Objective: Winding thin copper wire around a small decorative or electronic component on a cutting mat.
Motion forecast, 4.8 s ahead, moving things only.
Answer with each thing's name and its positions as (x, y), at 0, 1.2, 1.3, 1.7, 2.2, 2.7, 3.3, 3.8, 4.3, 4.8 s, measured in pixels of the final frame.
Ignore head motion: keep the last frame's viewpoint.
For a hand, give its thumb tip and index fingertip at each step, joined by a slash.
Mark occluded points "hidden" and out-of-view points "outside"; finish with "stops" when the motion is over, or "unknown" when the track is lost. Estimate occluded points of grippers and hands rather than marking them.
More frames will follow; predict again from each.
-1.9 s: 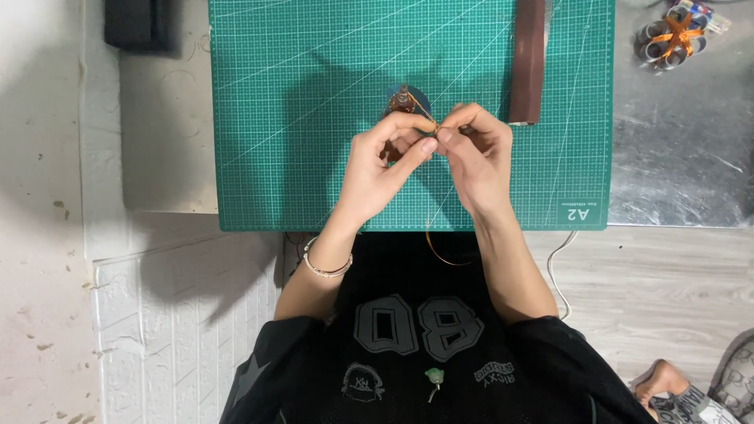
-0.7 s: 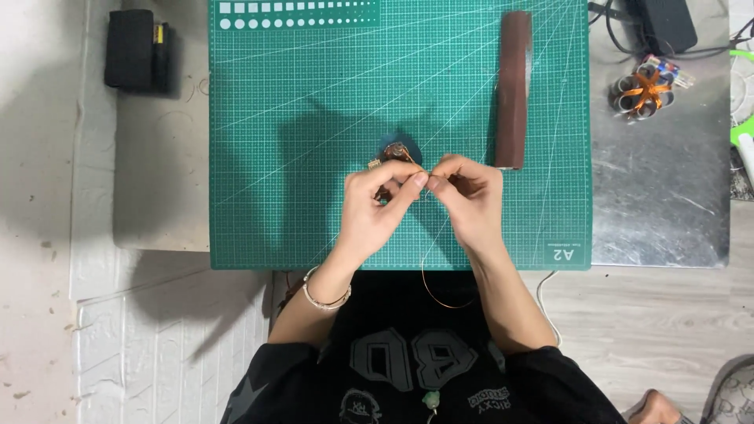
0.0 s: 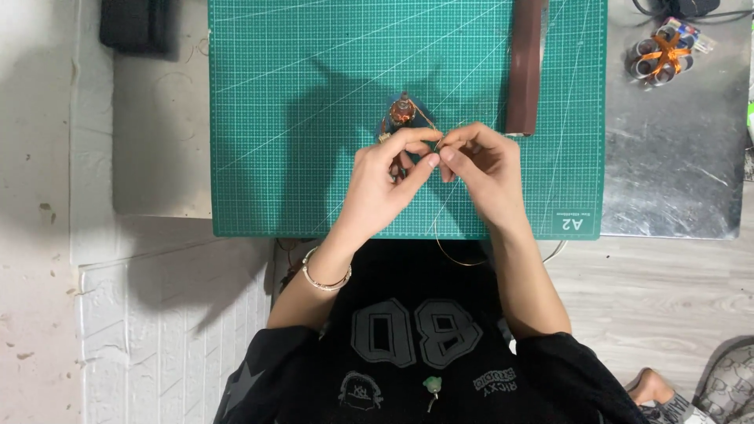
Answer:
length of thin copper wire: (436, 233) (467, 221) (467, 221) (468, 220) (468, 216) (467, 211) (455, 131) (443, 131) stops
left hand: (434, 159)/(441, 139) (433, 126)/(443, 126) (431, 127)/(441, 127) (438, 124)/(449, 118) (435, 124)/(446, 126) (438, 125)/(444, 126) (431, 124)/(426, 138) (435, 131)/(435, 122) stops
right hand: (440, 149)/(439, 148) (449, 129)/(442, 129) (452, 129)/(443, 130) (456, 128)/(446, 126) (451, 132)/(448, 129) (448, 130)/(446, 126) (459, 127)/(452, 140) (447, 132)/(446, 131) stops

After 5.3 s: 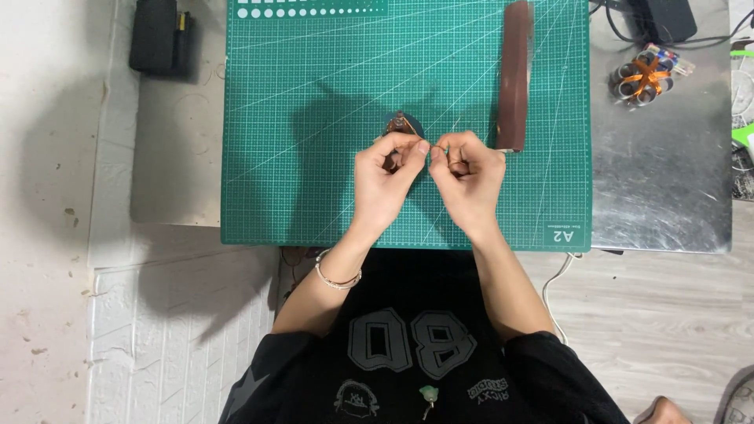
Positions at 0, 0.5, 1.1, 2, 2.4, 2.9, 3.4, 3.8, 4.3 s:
length of thin copper wire: (431, 147) (432, 148) (438, 229) (425, 150) (427, 247) (429, 245) (429, 162) (430, 169) (426, 176)
left hand: (422, 146)/(427, 145) (421, 143)/(427, 141) (416, 141)/(424, 138) (414, 138)/(424, 141) (412, 141)/(421, 146) (417, 148)/(423, 149) (429, 167)/(433, 165) (432, 176)/(436, 176) (430, 188)/(432, 188)
right hand: (437, 147)/(435, 154) (435, 146)/(428, 154) (436, 152)/(431, 149) (427, 154)/(423, 151) (427, 151)/(418, 152) (426, 149)/(417, 149) (420, 143)/(415, 145) (410, 144)/(406, 144) (408, 152)/(413, 138)

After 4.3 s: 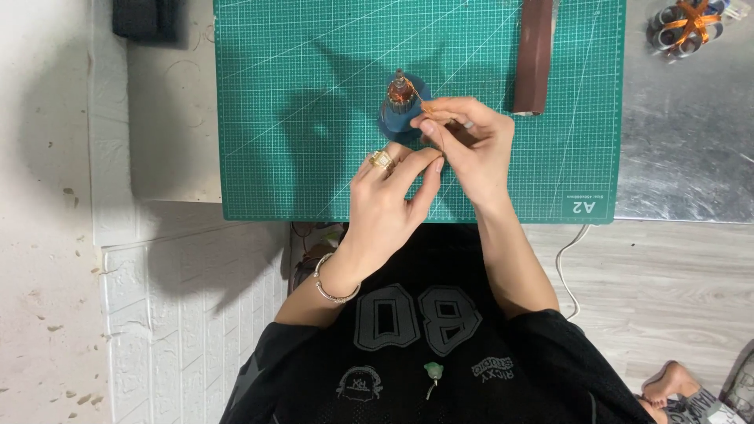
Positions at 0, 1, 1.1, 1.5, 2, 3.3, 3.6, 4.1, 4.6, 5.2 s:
length of thin copper wire: (434, 146) (428, 114) (397, 199) (430, 109) (423, 117) (447, 229) (422, 158) (422, 127) (415, 120) (423, 111)
left hand: (438, 161)/(440, 160) (422, 113)/(427, 114) (421, 114)/(426, 114) (419, 110)/(422, 120) (411, 128)/(417, 132) (408, 92)/(410, 99) (413, 116)/(412, 126) (423, 132)/(412, 118) (414, 130)/(416, 125) (421, 117)/(413, 120)
right hand: (414, 119)/(419, 103) (435, 109)/(430, 115) (435, 106)/(431, 108) (435, 109)/(434, 106) (433, 115)/(436, 104) (455, 164)/(457, 168) (422, 168)/(421, 174) (426, 144)/(418, 137) (418, 121)/(414, 120) (430, 108)/(433, 113)

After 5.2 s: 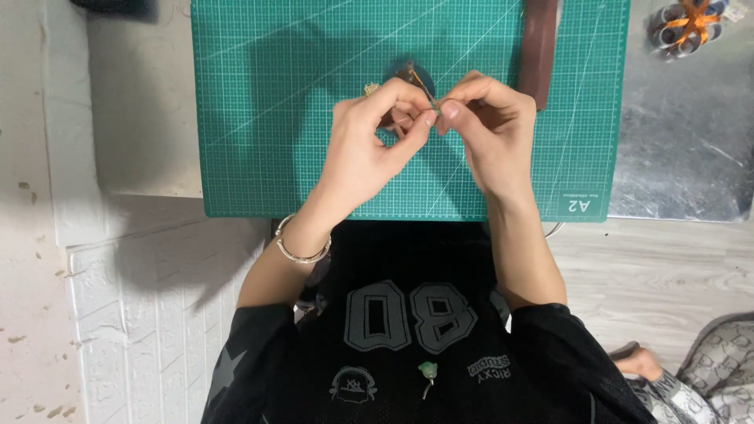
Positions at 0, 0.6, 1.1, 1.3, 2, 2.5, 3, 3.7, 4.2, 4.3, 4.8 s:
length of thin copper wire: (437, 107) (441, 113) (447, 111) (444, 111) (444, 107) (436, 120) (440, 122) (453, 123) (443, 122) (447, 120) (453, 109)
left hand: (435, 114)/(427, 118) (428, 108)/(435, 106) (438, 107)/(447, 98) (436, 105)/(447, 97) (436, 101)/(430, 101) (422, 125)/(436, 126) (435, 131)/(445, 135) (444, 133)/(449, 130) (446, 135)/(444, 116) (449, 135)/(454, 108) (444, 108)/(451, 102)
right hand: (443, 104)/(446, 110) (445, 120)/(444, 117) (449, 116)/(446, 117) (447, 116)/(442, 120) (450, 114)/(445, 116) (440, 119)/(432, 115) (429, 118)/(432, 129) (469, 114)/(450, 131) (446, 118)/(441, 127) (451, 117)/(445, 132) (453, 119)/(446, 135)

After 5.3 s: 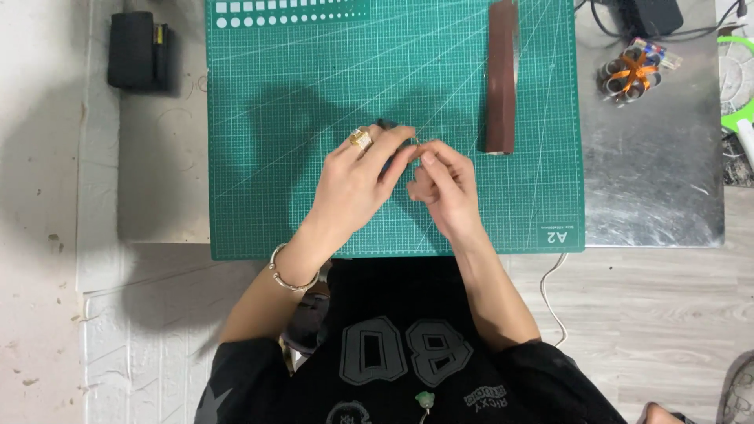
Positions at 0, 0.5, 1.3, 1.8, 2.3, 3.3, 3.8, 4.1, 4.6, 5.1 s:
copper wire figure on blue base: (385, 125) (385, 125) (385, 125) (385, 125) (385, 125) (385, 125) (378, 152) (371, 160) (370, 153) (367, 151)
length of thin copper wire: (417, 143) (416, 147) (418, 162) (423, 163) hidden hidden hidden hidden hidden hidden
left hand: (411, 146)/(413, 135) (408, 145)/(411, 142) (390, 135)/(391, 139) (395, 133)/(392, 136) (354, 106)/(346, 112) (367, 139)/(367, 77) (389, 159)/(384, 143) (360, 152)/(350, 128) (399, 171)/(398, 163) (399, 170)/(406, 163)
right hand: (425, 155)/(405, 162) (419, 152)/(409, 156) (431, 204)/(427, 214) (455, 271)/(451, 281) (472, 285)/(469, 292) (489, 275)/(487, 266) (424, 193)/(421, 181) (413, 167)/(407, 154) (403, 176)/(397, 166) (393, 183)/(386, 167)

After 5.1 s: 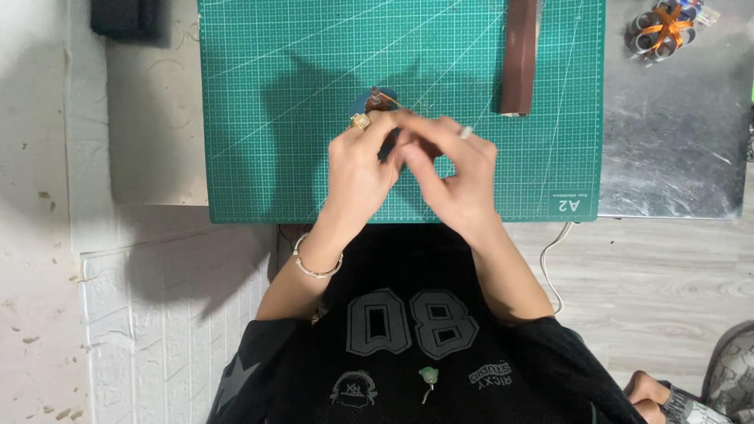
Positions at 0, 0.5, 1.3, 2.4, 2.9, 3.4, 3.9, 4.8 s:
copper wire figure on blue base: (377, 102) (376, 96) (374, 98) (393, 96) (388, 103) (386, 103) (382, 111) (382, 117)
left hand: (409, 129)/(417, 121) (405, 124)/(411, 120) (397, 122)/(400, 119) (397, 124)/(407, 130) (405, 133)/(407, 134) (398, 131)/(400, 137) (385, 137)/(392, 144) (399, 169)/(399, 175)
right hand: (403, 141)/(396, 122) (409, 133)/(399, 121) (412, 141)/(409, 127) (416, 137)/(409, 130) (414, 150)/(404, 148) (411, 131)/(403, 139) (399, 147)/(397, 147) (412, 150)/(405, 154)

